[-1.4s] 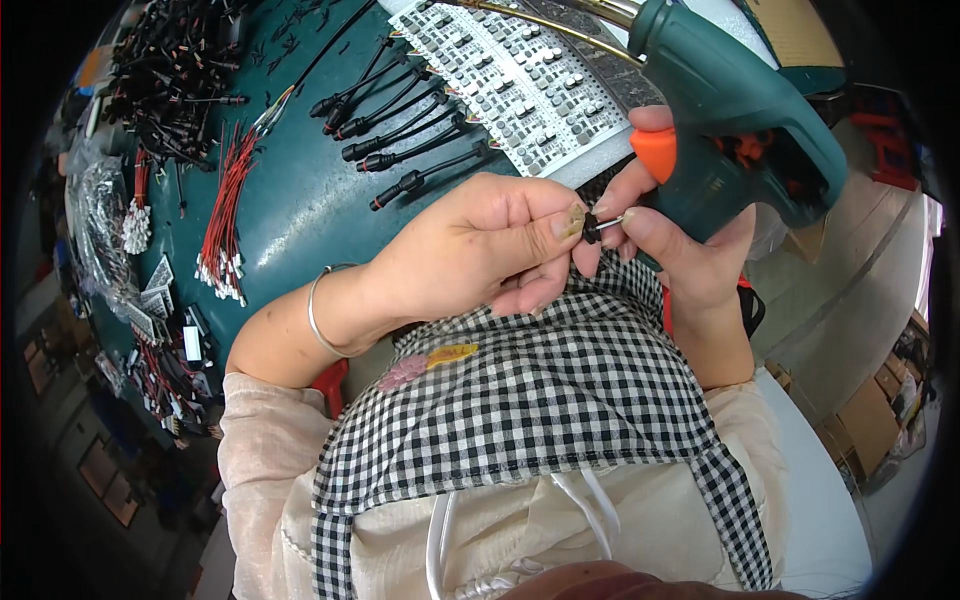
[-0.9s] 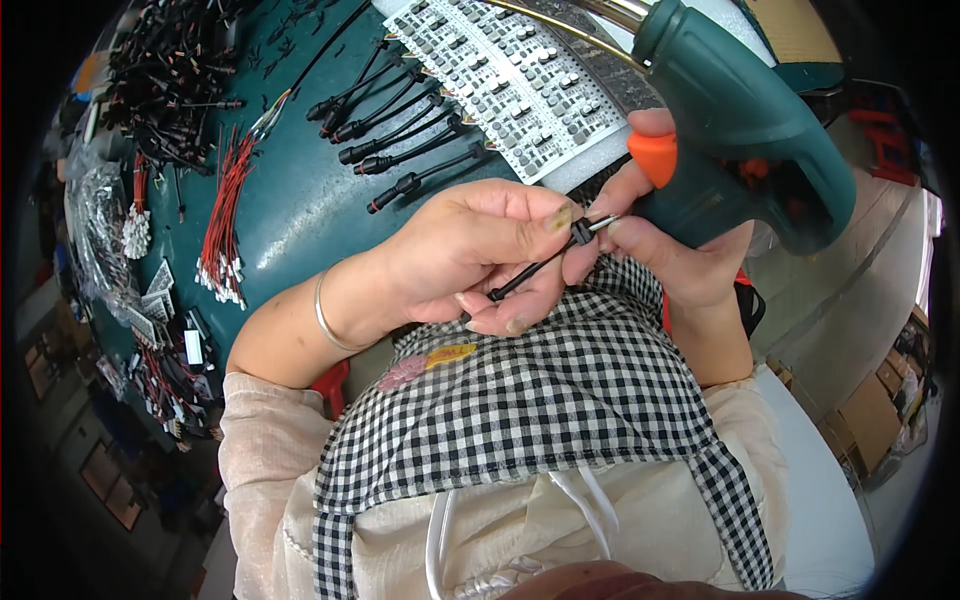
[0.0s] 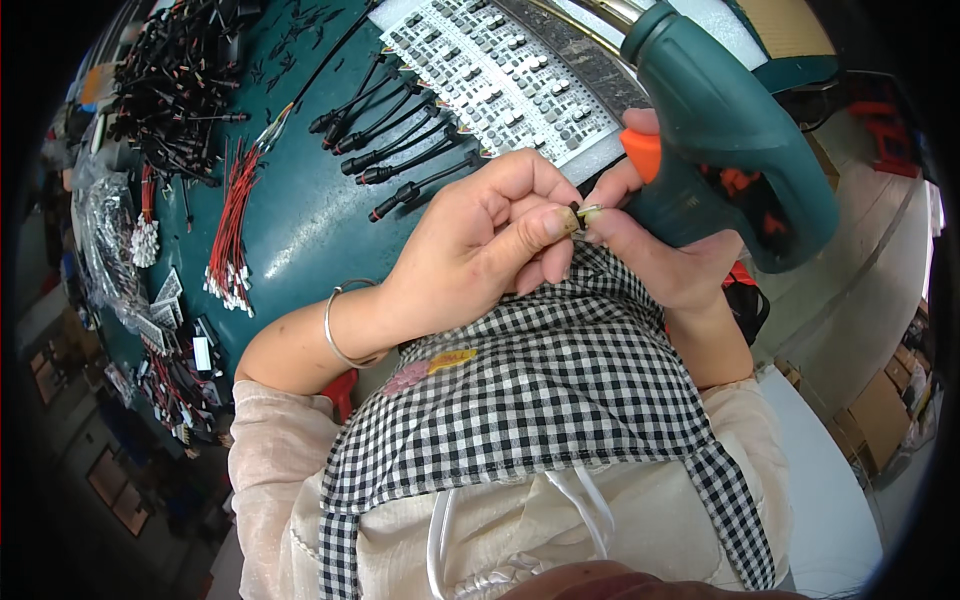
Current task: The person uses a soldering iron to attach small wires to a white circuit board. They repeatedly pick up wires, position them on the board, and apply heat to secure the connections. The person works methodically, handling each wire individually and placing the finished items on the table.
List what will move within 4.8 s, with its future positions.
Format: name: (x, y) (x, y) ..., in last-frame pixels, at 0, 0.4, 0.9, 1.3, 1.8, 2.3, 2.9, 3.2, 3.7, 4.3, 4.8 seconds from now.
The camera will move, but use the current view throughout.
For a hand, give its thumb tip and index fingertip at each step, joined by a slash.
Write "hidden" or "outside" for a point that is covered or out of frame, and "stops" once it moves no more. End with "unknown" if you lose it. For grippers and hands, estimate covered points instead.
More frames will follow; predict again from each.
green soldering gun with orange trigger: (708, 99) (723, 103) (712, 86) (698, 73) (689, 71) (686, 76) (688, 71) (685, 91) (708, 85) (831, 131) (795, 252)
short black connector cable: (576, 216) (567, 200) (564, 210) (565, 210) (568, 205) (568, 194) (573, 196) (568, 198) (574, 215) (517, 192) (491, 182)
left hand: (569, 210)/(573, 213) (558, 199)/(557, 186) (564, 232)/(544, 197) (565, 222)/(553, 200) (561, 211)/(552, 203) (554, 209)/(551, 191) (545, 213)/(555, 196) (541, 202)/(551, 184) (558, 226)/(567, 193) (499, 200)/(508, 172) (484, 194)/(483, 171)
right hand: (591, 228)/(605, 119) (587, 211)/(625, 113) (597, 207)/(638, 108) (593, 206)/(627, 103) (598, 202)/(622, 104) (599, 202)/(619, 108) (599, 194)/(622, 104) (593, 206)/(618, 121) (616, 194)/(644, 112) (739, 195)/(771, 128) (743, 348)/(747, 256)

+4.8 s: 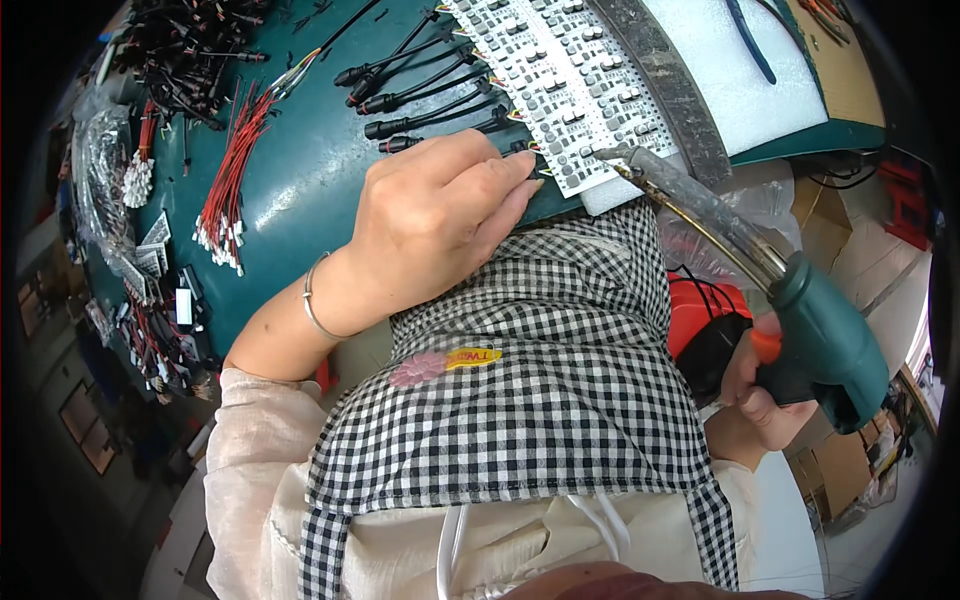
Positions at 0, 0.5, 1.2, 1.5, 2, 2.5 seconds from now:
green soldering gun with orange trigger: (818, 318) (787, 297) (822, 285) (829, 290) (819, 309) (796, 308)
right hand: (750, 399)/(769, 306) (714, 367)/(750, 310) (751, 371)/(774, 283) (760, 381)/(781, 281) (743, 396)/(770, 305) (722, 382)/(756, 319)

